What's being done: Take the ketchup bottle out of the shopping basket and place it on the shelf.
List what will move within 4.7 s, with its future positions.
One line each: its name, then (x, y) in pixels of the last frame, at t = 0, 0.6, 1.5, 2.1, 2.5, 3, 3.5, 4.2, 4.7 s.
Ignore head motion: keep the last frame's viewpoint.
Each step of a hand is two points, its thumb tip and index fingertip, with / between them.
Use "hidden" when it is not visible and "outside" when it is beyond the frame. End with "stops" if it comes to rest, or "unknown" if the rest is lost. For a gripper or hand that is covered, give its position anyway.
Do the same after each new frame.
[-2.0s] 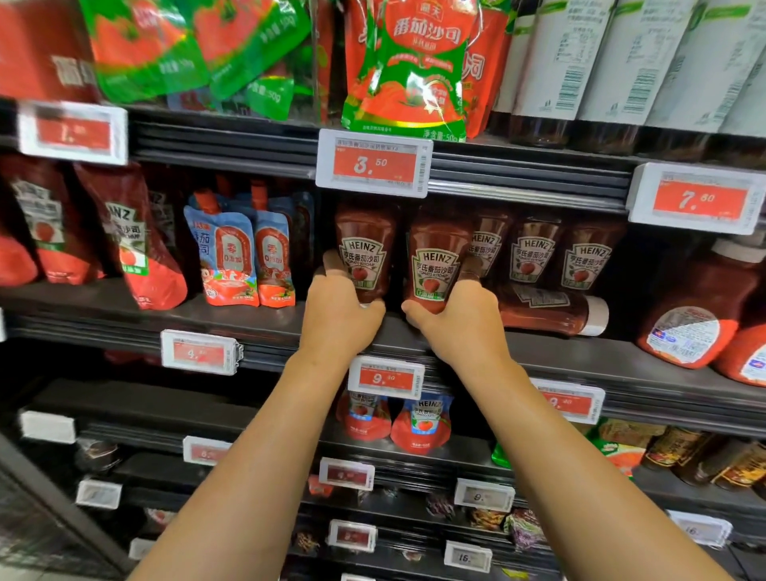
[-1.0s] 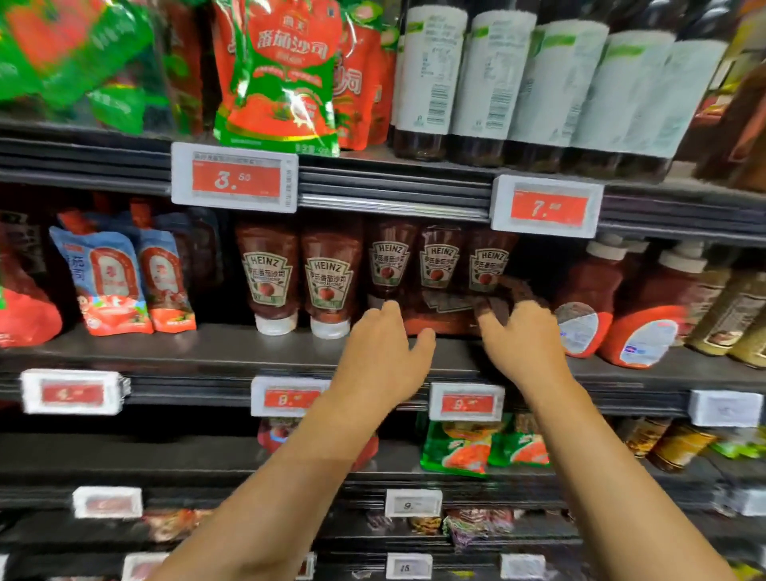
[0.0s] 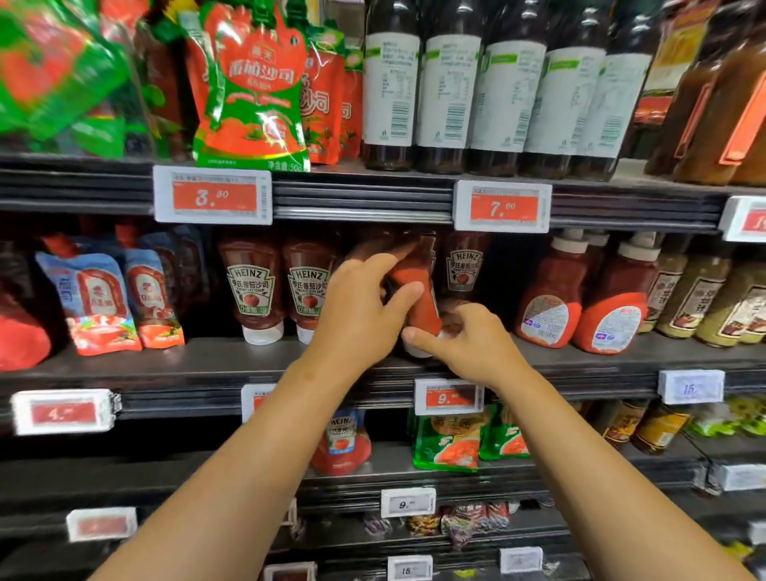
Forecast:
Heinz ketchup bottle with white cap: (415, 294) (405, 284) (393, 288) (374, 285) stops
left hand: (417, 281)/(407, 268) (412, 297)/(382, 279) (325, 314)/(249, 307) (322, 312)/(263, 318) (274, 326)/(242, 307) (227, 427)/(225, 411) outside outside outside
right hand: (403, 333)/(419, 326) (395, 321)/(399, 304) (387, 320)/(406, 295) (370, 319)/(392, 308) (385, 329)/(404, 328) (419, 421)/(415, 389) outside outside outside

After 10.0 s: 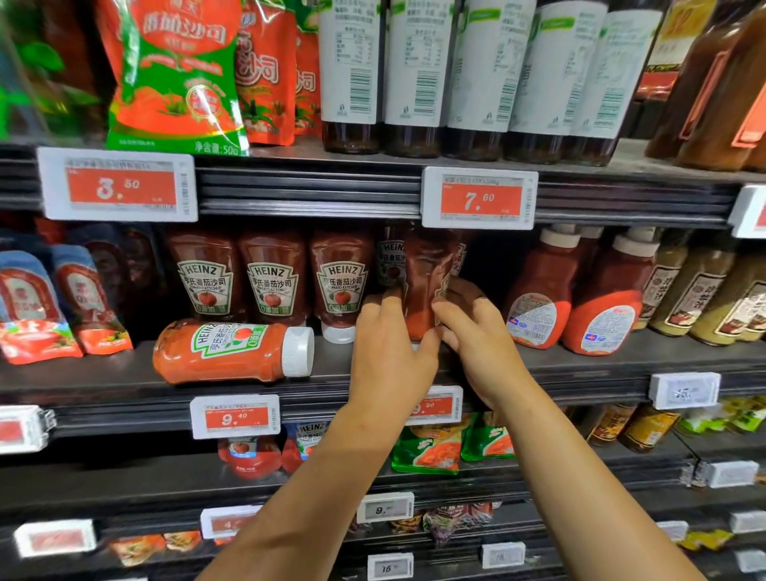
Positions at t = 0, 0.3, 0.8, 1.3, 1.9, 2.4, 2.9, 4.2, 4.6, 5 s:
Heinz ketchup bottle with white cap: (427, 285) (431, 286) (418, 286) (401, 280) (393, 272) (393, 272) (393, 272) (409, 276) (402, 280) (402, 280)
Heinz ketchup bottle with white cap: (233, 351) (233, 351) (233, 351) (233, 351) (260, 347) (275, 338) (410, 319) (461, 279) stops
left hand: (438, 326)/(411, 307) (417, 323)/(400, 305) (349, 289)/(345, 296) (333, 296)/(334, 220) (169, 327)/(141, 332) (210, 325)/(206, 314) (402, 296)/(409, 255) (401, 290)/(397, 222) (288, 299)/(198, 278) (287, 296)/(209, 313)
right hand: (431, 305)/(423, 288) (417, 310)/(426, 292) (400, 316)/(431, 291) (386, 309)/(423, 283) (253, 362)/(283, 310) (258, 395)/(296, 313) (367, 363)/(411, 318) (430, 306)/(497, 272) (404, 300)/(508, 264) (390, 298)/(499, 260)

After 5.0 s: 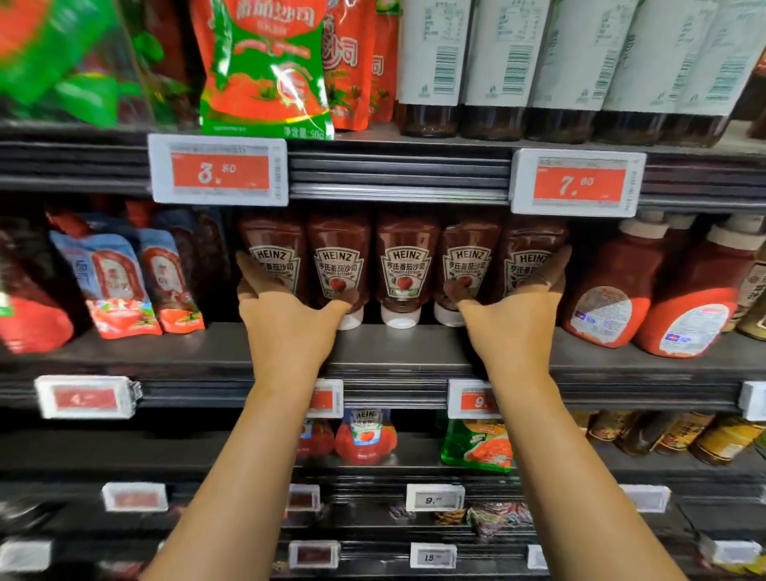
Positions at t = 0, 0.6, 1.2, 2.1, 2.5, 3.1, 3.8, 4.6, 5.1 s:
Heinz ketchup bottle with white cap: hidden hidden outside outside outside outside outside (156, 358) (203, 311)
Heinz ketchup bottle with white cap: hidden hidden outside outside outside outside outside (280, 336) (280, 333)
left hand: (349, 283)/(272, 298) (280, 338)/(260, 307) outside outside outside outside outside (167, 369)/(186, 332) (216, 315)/(212, 280)
right hand: (451, 289)/(571, 251) (479, 330)/(527, 298) outside outside outside outside outside (249, 400)/(259, 328) (232, 380)/(253, 320)

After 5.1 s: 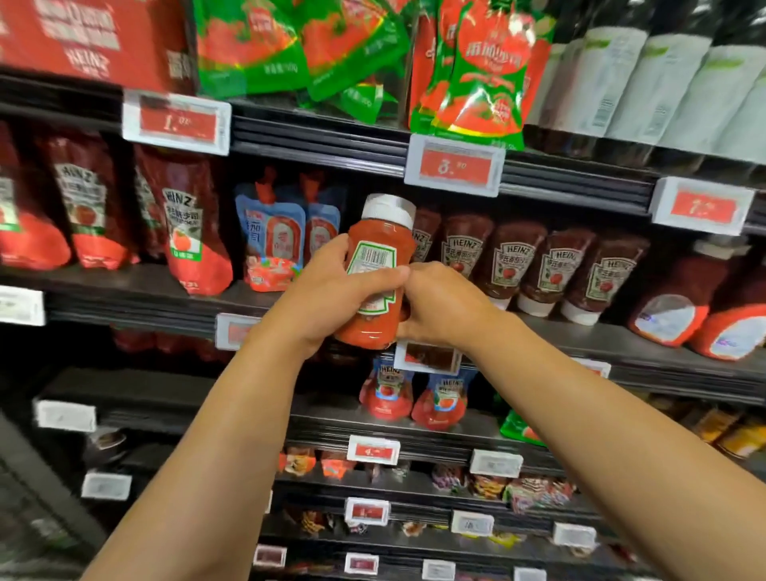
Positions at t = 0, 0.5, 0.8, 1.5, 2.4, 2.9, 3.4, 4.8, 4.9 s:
Heinz ketchup bottle with white cap: (376, 272) (482, 267) (552, 272) (543, 277) (537, 284) (532, 281) (527, 279) (550, 267) (550, 267)
Heinz ketchup bottle with white cap: (410, 301) (388, 304) (388, 304) (388, 304) (388, 304) (388, 304) (388, 304) (552, 305) (567, 302)
left hand: (404, 275)/(389, 249) (527, 267)/(483, 256) (599, 277)/(536, 258) (535, 305)/(512, 289) (551, 291)/(516, 281) (530, 286)/(508, 272) (531, 265)/(529, 212) (562, 341)/(546, 289) (591, 343)/(565, 287)
right hand: (375, 333)/(386, 289) (510, 309)/(520, 271) (540, 314)/(565, 276) (542, 258)/(584, 266) (544, 254)/(550, 224) (519, 306)/(564, 255) (487, 308)/(549, 269) (569, 302)/(592, 300) (589, 299)/(593, 294)

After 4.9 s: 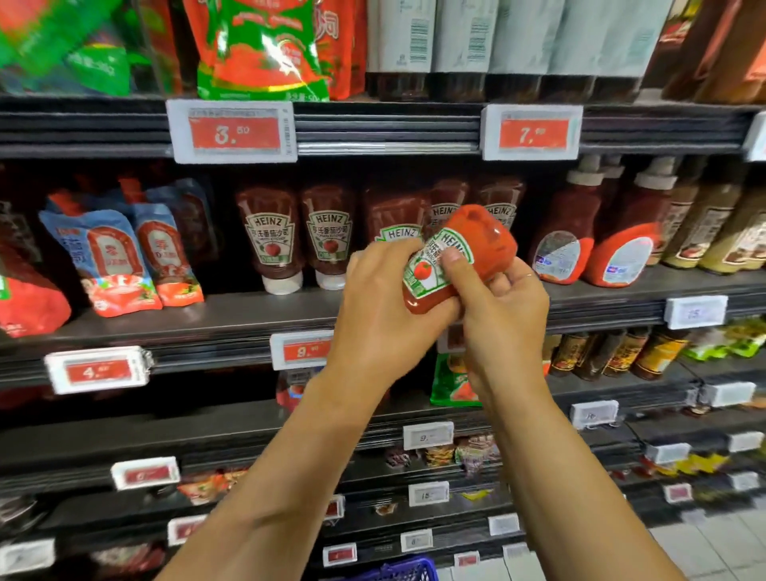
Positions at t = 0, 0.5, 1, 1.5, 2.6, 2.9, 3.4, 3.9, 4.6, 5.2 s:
Heinz ketchup bottle with white cap: (396, 228) (401, 246) (398, 244) (397, 246) hidden hidden hidden hidden hidden (367, 276)
Heinz ketchup bottle with white cap: (451, 260) (474, 241) (454, 244) (454, 245) hidden hidden hidden hidden hidden (433, 277)
Heinz ketchup bottle with white cap: hidden hidden hidden hidden outside outside outside outside outside (309, 384)
left hand: (457, 302)/(427, 247) (414, 250)/(385, 179) (404, 252)/(378, 184) (404, 259)/(373, 203) outside outside outside outside (345, 580)/(339, 561) (256, 347)/(259, 325)
right hand: (447, 255)/(460, 249) (482, 227)/(493, 213) (463, 230)/(472, 215) (463, 247)/(476, 233) outside outside outside outside outside (280, 468)/(328, 407)

